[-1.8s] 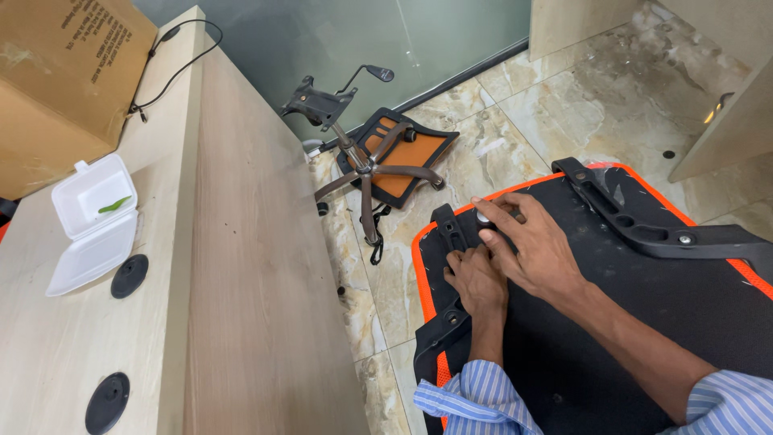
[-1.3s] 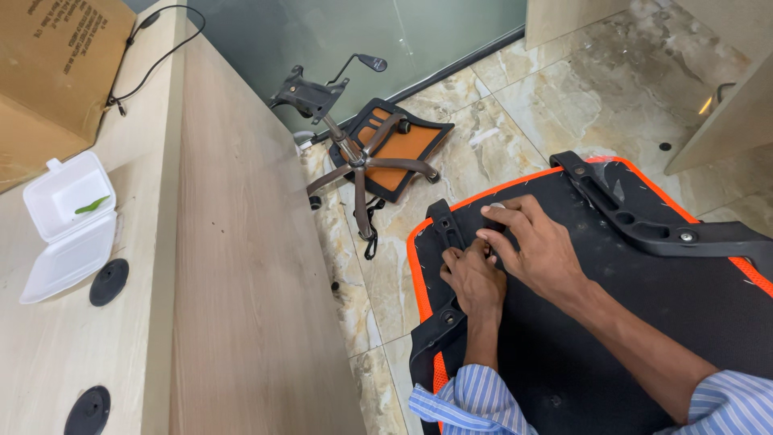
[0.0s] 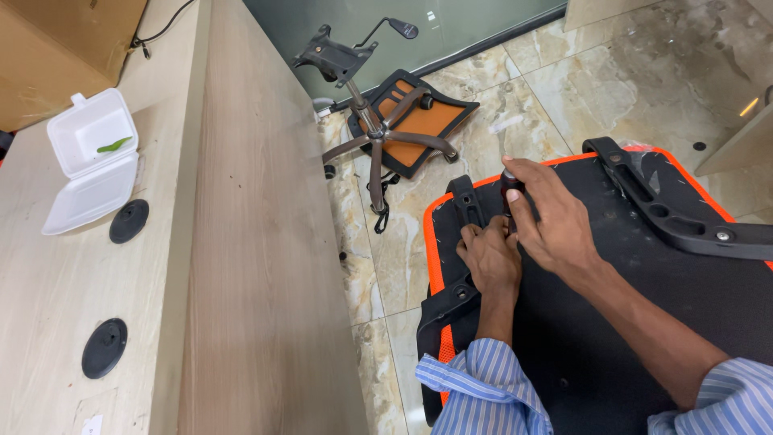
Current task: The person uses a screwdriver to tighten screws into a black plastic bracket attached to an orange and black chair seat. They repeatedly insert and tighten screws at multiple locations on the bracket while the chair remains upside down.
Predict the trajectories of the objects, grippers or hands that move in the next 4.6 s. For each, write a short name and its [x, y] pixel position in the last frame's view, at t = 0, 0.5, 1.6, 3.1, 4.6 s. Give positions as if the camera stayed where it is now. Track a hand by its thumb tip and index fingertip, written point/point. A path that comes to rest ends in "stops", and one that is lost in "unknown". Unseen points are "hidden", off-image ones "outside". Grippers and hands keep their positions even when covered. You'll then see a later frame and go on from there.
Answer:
right hand: [511, 196]/[508, 159] [517, 183]/[506, 164] [507, 192]/[509, 168] [493, 214]/[494, 177] [476, 209]/[484, 175]

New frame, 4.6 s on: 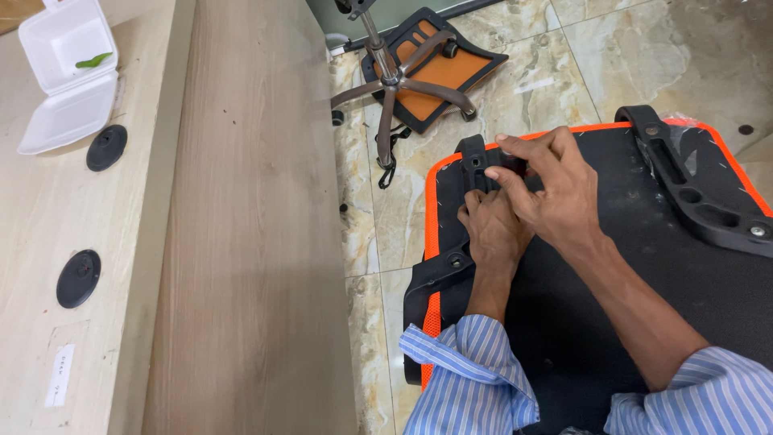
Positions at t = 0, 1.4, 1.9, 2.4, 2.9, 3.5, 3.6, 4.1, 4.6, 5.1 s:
red and black screwdriver: [512, 167] [537, 162] [538, 151] [530, 151] [533, 162] [532, 145] [534, 142] [541, 146] [541, 157] [536, 160]
left hand: [539, 206]/[519, 197] [530, 210]/[522, 204] [536, 202]/[520, 203] [534, 199]/[519, 205] [528, 203]/[517, 204] [524, 201]/[518, 205] [524, 203]/[518, 206] [526, 197]/[518, 182] [541, 169]/[550, 196] [525, 164]/[542, 201]
right hand: [488, 175]/[502, 139] [528, 171]/[546, 121] [525, 165]/[543, 107] [525, 164]/[532, 112] [525, 173]/[530, 124] [523, 162]/[539, 108] [524, 163]/[536, 95] [528, 168]/[536, 114] [524, 177]/[538, 126] [523, 175]/[538, 127]

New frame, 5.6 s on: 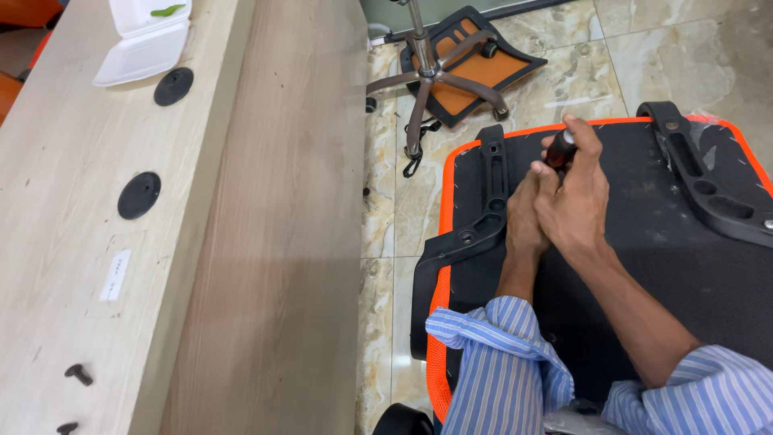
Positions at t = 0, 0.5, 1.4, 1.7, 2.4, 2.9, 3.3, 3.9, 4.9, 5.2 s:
red and black screwdriver: [557, 155] [525, 182] [365, 242] [319, 254] [238, 300] [249, 294] [255, 292] [256, 303] [489, 218] [523, 211]
black screw: [79, 373] [79, 373] [79, 373] [79, 373] hidden hidden hidden hidden [409, 264] [436, 256]
left hand: [555, 183]/[549, 179] [531, 203]/[512, 188] [326, 305]/[322, 283] [224, 334]/[204, 322] [82, 360]/[96, 358] [65, 362]/[74, 360] [77, 359]/[83, 351] [78, 425]/[99, 418] [411, 264]/[411, 252] [438, 257]/[431, 240]
right hand: [540, 163]/[573, 116] [501, 188]/[541, 147] [358, 263]/[383, 185] [313, 278]/[353, 208] [236, 305]/[298, 234] [257, 302]/[308, 237] [266, 300]/[310, 241] [265, 309]/[309, 250] [492, 211]/[548, 173] [534, 208]/[601, 166]

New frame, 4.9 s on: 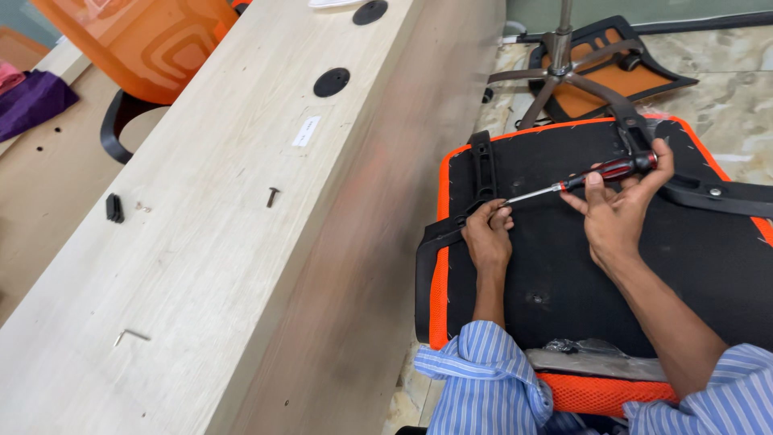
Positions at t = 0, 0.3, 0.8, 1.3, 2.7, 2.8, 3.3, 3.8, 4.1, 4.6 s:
red and black screwdriver: [585, 180] [617, 183] [667, 161] [701, 156] [746, 185] outside outside outside outside outside
black screw: [504, 204] [528, 204] [577, 192] [608, 188] [638, 193] [660, 191] [758, 188] outside outside outside
left hand: [504, 207]/[505, 199] [529, 208]/[525, 195] [575, 199]/[581, 187] [603, 193]/[614, 181] [635, 196]/[641, 187] [661, 197]/[666, 187] [754, 196]/[762, 182] outside [771, 207]/outside outside
right hand: [590, 175]/[652, 147] [628, 181]/[705, 151] [669, 159]/[751, 118] [707, 153]/outside [755, 180]/outside outside outside outside outside outside

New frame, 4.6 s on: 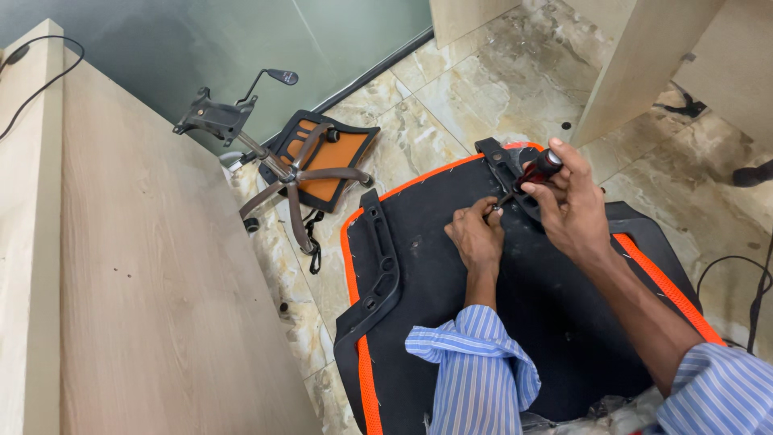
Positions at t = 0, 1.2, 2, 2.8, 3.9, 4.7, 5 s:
red and black screwdriver: [534, 175] [510, 155] [514, 150] [513, 159] [504, 160] stops
right hand: [532, 186]/[557, 140] [498, 168]/[521, 119] [517, 158]/[525, 118] [499, 169]/[513, 126] [515, 145]/[513, 128] [499, 162]/[511, 136] [500, 158]/[503, 127]

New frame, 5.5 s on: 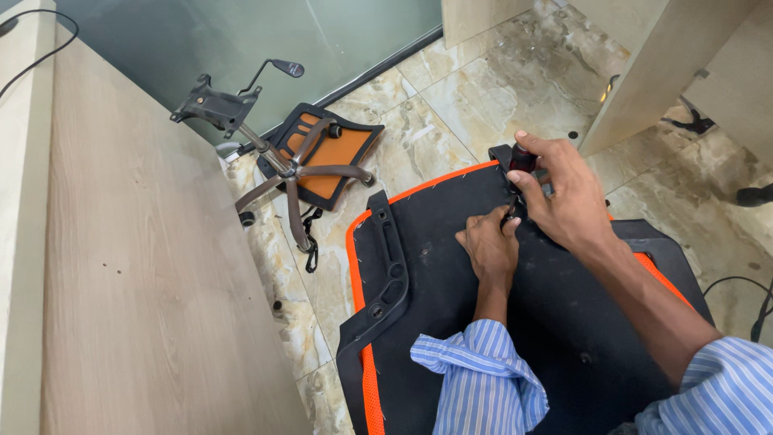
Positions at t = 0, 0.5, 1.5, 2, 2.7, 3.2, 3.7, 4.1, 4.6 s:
right hand: [513, 175]/[521, 137] [510, 180]/[519, 141] [515, 172]/[522, 143] [514, 175]/[526, 144] [519, 176]/[537, 130] [521, 174]/[533, 125] [520, 184]/[532, 136] [520, 186]/[528, 142] [520, 187]/[535, 152]

